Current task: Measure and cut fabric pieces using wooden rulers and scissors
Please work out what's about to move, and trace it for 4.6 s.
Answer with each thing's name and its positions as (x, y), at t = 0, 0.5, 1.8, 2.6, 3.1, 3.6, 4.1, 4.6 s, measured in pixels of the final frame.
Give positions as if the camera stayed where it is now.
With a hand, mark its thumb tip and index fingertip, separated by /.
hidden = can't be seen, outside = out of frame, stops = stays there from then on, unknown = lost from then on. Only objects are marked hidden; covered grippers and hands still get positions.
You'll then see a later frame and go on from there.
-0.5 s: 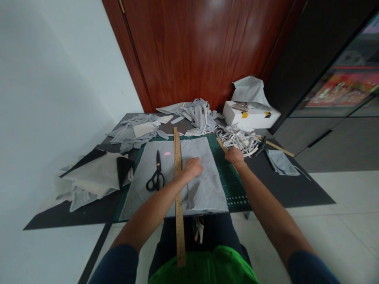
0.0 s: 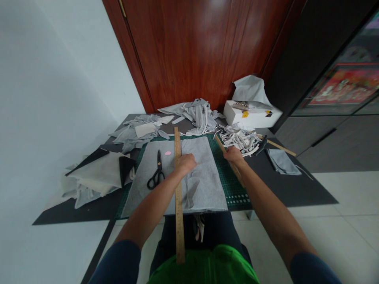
short wooden ruler: (230, 159) (237, 149) (215, 163) (214, 164) (211, 162) (210, 159) (210, 161) (211, 162)
large gray fabric sheet: (186, 175) (188, 175) (200, 176) (200, 176) (198, 175) (197, 174) (190, 175) (190, 175)
right hand: (226, 155)/(226, 155) (233, 142)/(233, 144) (211, 156)/(209, 156) (210, 156)/(210, 152) stops

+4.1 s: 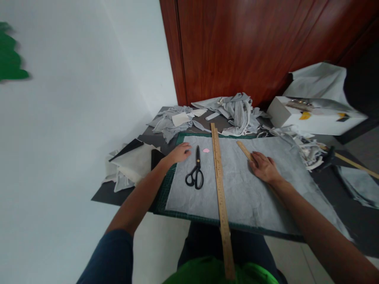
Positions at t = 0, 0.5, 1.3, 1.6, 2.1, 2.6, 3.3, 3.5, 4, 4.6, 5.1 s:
short wooden ruler: (256, 166) (257, 168) (253, 174) stops
left hand: (190, 151)/(193, 148) (192, 158)/(193, 149) (186, 159)/(188, 150) (187, 159)/(187, 150) (186, 157)/(187, 149) (186, 156)/(186, 147) (186, 157)/(186, 148) stops

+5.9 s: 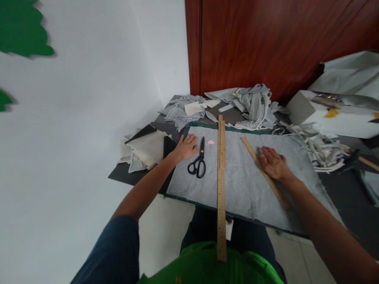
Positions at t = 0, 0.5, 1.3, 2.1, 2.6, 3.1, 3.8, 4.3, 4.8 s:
long wooden ruler: (221, 176) (221, 176) (221, 176) (221, 176) (221, 176) (231, 171) (251, 162) (258, 160) (262, 164)
short wooden ruler: (264, 170) (260, 164) (270, 161) (277, 166) (277, 169) (275, 173) (273, 157) (274, 154) (274, 154)
short wooden ruler: (222, 144) (222, 144) (222, 144) (258, 158) (260, 159) (265, 159) (264, 147) (259, 145) (259, 145)
left hand: (198, 147)/(198, 138) (203, 146)/(202, 138) (222, 147)/(219, 143) (248, 162)/(245, 160) (219, 153)/(216, 150) unknown
right hand: (261, 156)/(258, 149) (253, 158)/(249, 150) (258, 157)/(257, 150) (262, 156)/(258, 154) (251, 160)/(257, 153) (262, 161)/(261, 161) (261, 145)/(261, 142) (241, 154)/(239, 154) (245, 155)/(249, 156)

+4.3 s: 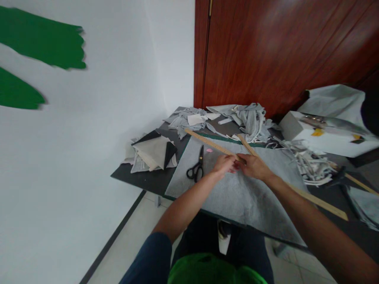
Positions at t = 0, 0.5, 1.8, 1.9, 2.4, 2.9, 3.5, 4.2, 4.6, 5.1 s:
long wooden ruler: (252, 167) (256, 173) (246, 170) (241, 168) (210, 167) (217, 164) (220, 160) (214, 169) (189, 175) (180, 179)
left hand: (235, 160)/(239, 162) (217, 158)/(217, 158) (201, 143)/(203, 144) (202, 144)/(204, 144) (201, 147)/(203, 150) (200, 151)/(203, 155) (200, 155)/(204, 157) (200, 154)/(202, 158) (198, 150)/(199, 156) (186, 158)/(190, 150)
right hand: (237, 163)/(236, 162) (242, 164)/(245, 165) (238, 151)/(238, 157) (237, 147)/(237, 152) (215, 150)/(218, 152) (215, 149)/(215, 150) (222, 142)/(225, 143) (219, 148)/(219, 147) (194, 159)/(195, 160) (191, 163)/(190, 165)

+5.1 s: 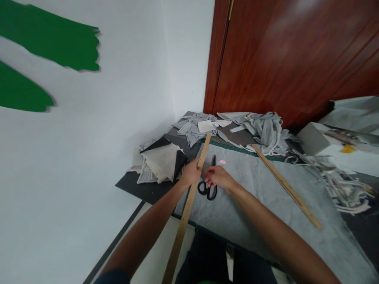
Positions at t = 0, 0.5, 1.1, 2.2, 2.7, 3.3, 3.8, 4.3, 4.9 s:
right hand: (204, 175)/(203, 178) (206, 163)/(202, 158) (205, 165)/(201, 159) stops

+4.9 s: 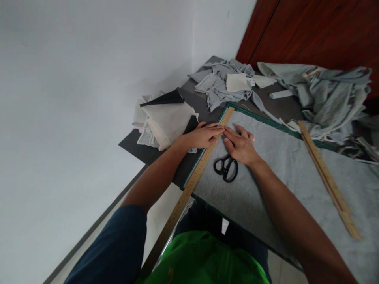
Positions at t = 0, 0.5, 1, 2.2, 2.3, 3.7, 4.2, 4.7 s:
long wooden ruler: (200, 169) (202, 160) (202, 159) (201, 162) stops

